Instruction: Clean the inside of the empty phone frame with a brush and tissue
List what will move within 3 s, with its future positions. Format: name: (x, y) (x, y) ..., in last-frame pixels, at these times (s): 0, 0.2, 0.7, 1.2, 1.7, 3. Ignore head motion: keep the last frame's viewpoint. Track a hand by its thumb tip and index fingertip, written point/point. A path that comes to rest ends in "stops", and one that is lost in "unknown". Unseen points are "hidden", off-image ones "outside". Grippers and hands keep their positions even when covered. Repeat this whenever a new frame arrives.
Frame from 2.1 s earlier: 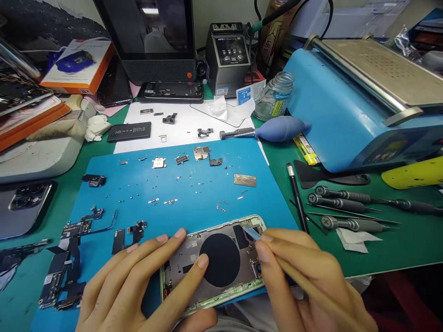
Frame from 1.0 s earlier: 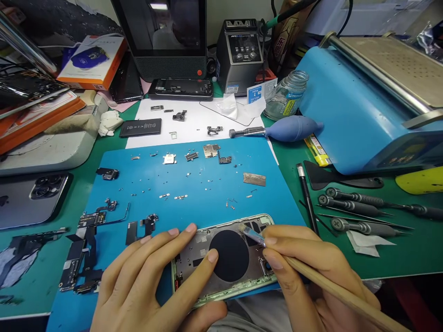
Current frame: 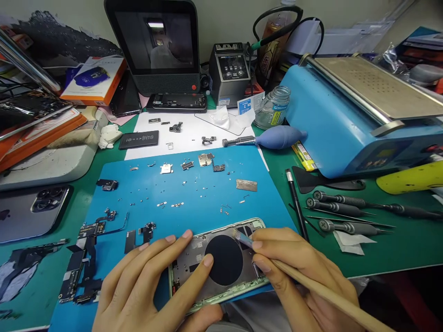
wooden-handled brush: (313, 286) (320, 294) (301, 295) (296, 299) (308, 307) (352, 289)
left hand: (218, 294)/(210, 256) (218, 294)/(211, 257) (207, 284)/(212, 256) (217, 297)/(212, 255) (213, 297)/(210, 258) (193, 280)/(211, 257)
right hand: (265, 254)/(257, 257) (270, 256)/(262, 259) (274, 270)/(261, 269) (275, 269)/(261, 273) (277, 271)/(261, 276) (283, 263)/(276, 263)

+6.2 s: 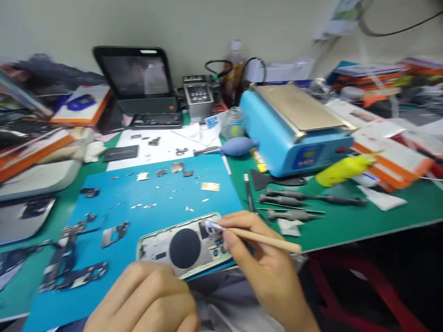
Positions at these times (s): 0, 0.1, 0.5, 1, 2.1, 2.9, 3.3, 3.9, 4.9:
wooden-handled brush: (255, 237) (253, 232) (236, 224) (239, 229) (234, 233) (238, 236) (248, 225) (237, 227) (261, 212)
right hand: (224, 231)/(218, 226) (221, 225)/(216, 227) (210, 219)/(203, 225) (212, 220)/(204, 228) (210, 225)/(202, 234) (210, 226)/(201, 234) (217, 218)/(208, 214) (212, 223)/(201, 230) (238, 207)/(232, 205)

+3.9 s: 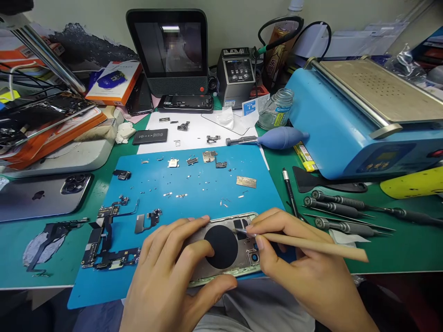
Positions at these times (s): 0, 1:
wooden-handled brush: (301, 243) (347, 233)
left hand: (223, 266)/(209, 251) (261, 293)/(244, 243)
right hand: (259, 229)/(249, 237) (303, 218)/(294, 215)

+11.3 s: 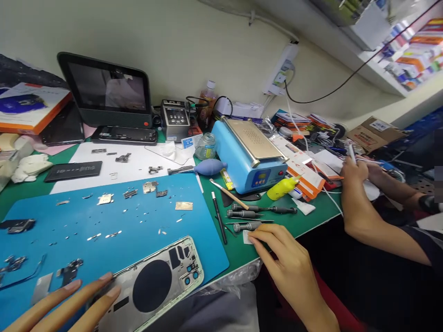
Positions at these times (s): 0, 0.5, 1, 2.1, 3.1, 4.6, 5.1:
white folded tissue: (305, 207) (240, 235) (105, 295) (61, 288) (61, 283) (131, 278) (43, 305)

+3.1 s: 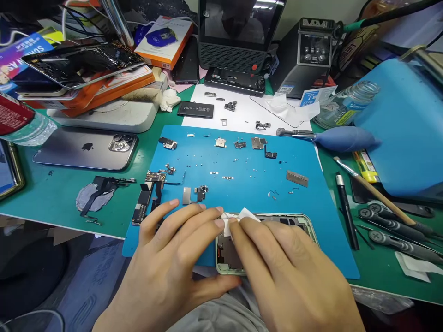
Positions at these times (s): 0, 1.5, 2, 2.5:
white folded tissue: (239, 220) (289, 250) (241, 238) (265, 232)
right hand: (242, 246)/(230, 221) (319, 264)/(281, 245) (245, 263)/(228, 253) (268, 258)/(246, 241)

